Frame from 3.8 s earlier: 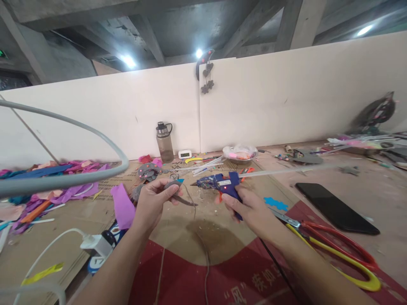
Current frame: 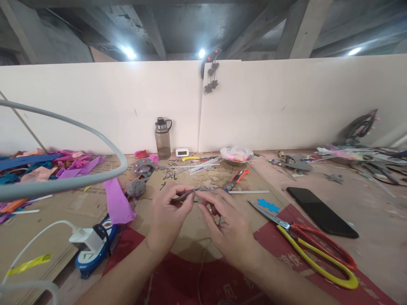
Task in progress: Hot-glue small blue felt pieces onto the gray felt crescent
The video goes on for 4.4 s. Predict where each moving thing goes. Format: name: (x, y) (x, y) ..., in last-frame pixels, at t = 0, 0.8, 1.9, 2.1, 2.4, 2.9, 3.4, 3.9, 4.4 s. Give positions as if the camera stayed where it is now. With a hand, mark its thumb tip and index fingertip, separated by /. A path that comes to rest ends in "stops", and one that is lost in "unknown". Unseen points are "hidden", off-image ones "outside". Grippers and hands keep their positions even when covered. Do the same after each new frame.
gray felt crescent with blue piece: (184, 197) (191, 196) (197, 196) (199, 195) (201, 196) (196, 201) (196, 202) (197, 202) (183, 195)
gray cord: (200, 275) (200, 276) (200, 287) (199, 287) (200, 287) (202, 294) (205, 301) (210, 302) (213, 303)
left hand: (192, 193)/(192, 190) (191, 187)/(192, 191) (197, 189)/(198, 193) (199, 191)/(200, 188) (200, 195)/(199, 193) (198, 193)/(195, 195) (198, 196)/(196, 196) (200, 193)/(198, 194) (179, 182)/(176, 181)
right hand: (204, 206)/(196, 194) (204, 206)/(194, 190) (202, 191)/(205, 197) (203, 190)/(206, 195) (206, 194)/(208, 195) (201, 198)/(202, 199) (201, 199)/(203, 201) (202, 196)/(203, 198) (203, 190)/(200, 195)

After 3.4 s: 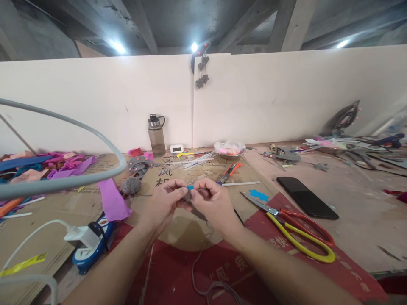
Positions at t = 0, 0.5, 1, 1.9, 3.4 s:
gray felt crescent with blue piece: (188, 196) (190, 195) (176, 190) (146, 170) (136, 171)
gray cord: (200, 286) (205, 287) (207, 287) (224, 229) (183, 258)
left hand: (190, 189)/(188, 190) (192, 186)/(190, 188) (171, 177)/(169, 177) (147, 170)/(147, 169) (128, 166)/(127, 166)
right hand: (193, 192)/(195, 194) (194, 189)/(195, 192) (195, 184)/(192, 189) (218, 186)/(225, 195) (210, 279)/(208, 267)

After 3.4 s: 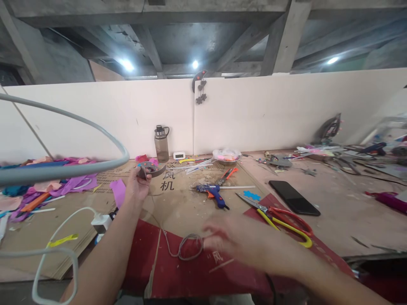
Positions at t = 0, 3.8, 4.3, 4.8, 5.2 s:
gray felt crescent with blue piece: (148, 171) (159, 169) (159, 169) (167, 174) (168, 173)
left hand: (141, 167)/(141, 167) (163, 171)/(160, 171) (164, 172)/(162, 173) (167, 172)/(167, 173) (168, 172)/(168, 171)

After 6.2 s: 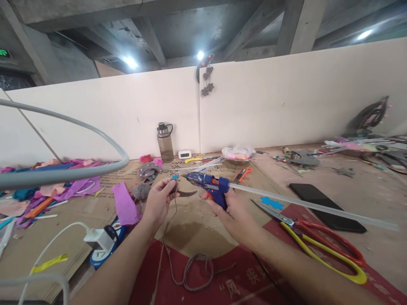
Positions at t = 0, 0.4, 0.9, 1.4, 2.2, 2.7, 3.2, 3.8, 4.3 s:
blue hot glue gun: (212, 185) (211, 187) (211, 188) (213, 188) (226, 191) (224, 193) (224, 194) (223, 195) (219, 194)
gray felt crescent with blue piece: (176, 189) (178, 190) (179, 190) (179, 189) (165, 174) (165, 174) (165, 174) (164, 175) (169, 178)
left hand: (175, 182)/(175, 183) (177, 183)/(178, 184) (179, 183)/(179, 184) (178, 184)/(178, 184) (178, 199)/(186, 193) (178, 199)/(187, 193) (178, 197)/(184, 195) (179, 196)/(184, 195) (182, 201)/(187, 200)
right hand: (211, 199)/(206, 192) (211, 201)/(206, 194) (210, 202)/(206, 195) (212, 203)/(208, 198) (230, 206)/(222, 197) (226, 208)/(215, 191) (226, 208)/(216, 194) (226, 209)/(216, 196) (221, 201)/(223, 207)

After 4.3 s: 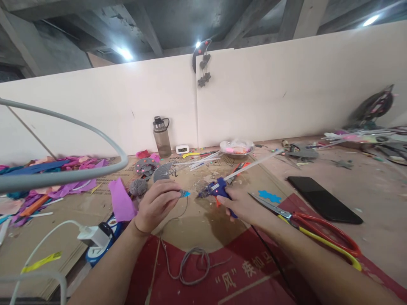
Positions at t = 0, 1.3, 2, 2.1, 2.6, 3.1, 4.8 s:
blue hot glue gun: (216, 189) hidden (218, 196) (218, 196) (225, 181) (222, 184) hidden
gray felt crescent with blue piece: (163, 174) (176, 181) (170, 177) (168, 177) (159, 172) (159, 172) (174, 185)
left hand: (177, 197)/(182, 196) (184, 205)/(191, 205) (182, 202)/(189, 201) (181, 200)/(187, 198) (175, 194)/(181, 191) (176, 194)/(180, 193) (181, 182)/(179, 181)
right hand: (218, 196)/(220, 202) (200, 194)/(194, 196) (223, 209)/(227, 203) (227, 208)/(227, 201) (230, 201)/(229, 191) (229, 202)/(227, 191) unknown

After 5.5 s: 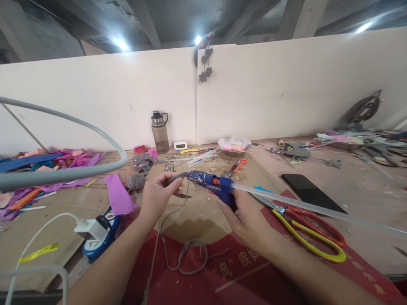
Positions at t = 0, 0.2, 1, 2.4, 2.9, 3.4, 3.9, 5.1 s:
blue hot glue gun: (216, 184) (216, 185) (217, 187) (221, 177) (230, 182) (230, 182) (230, 182) hidden
gray felt crescent with blue piece: (174, 180) (174, 180) (176, 181) (175, 182) (170, 178) (173, 170) (170, 172) (165, 178)
left hand: (182, 178)/(180, 178) (182, 177)/(180, 178) (182, 178)/(180, 178) (176, 174)/(174, 174) (177, 178)/(175, 176) (184, 198)/(193, 196) (185, 198)/(194, 195) (187, 196)/(193, 192)
right hand: (220, 201)/(216, 180) (220, 201)/(216, 181) (220, 201)/(216, 181) (221, 192)/(223, 188) (216, 182)/(214, 178) (201, 189)/(203, 196) (202, 190)/(201, 194) (202, 197)/(198, 197)

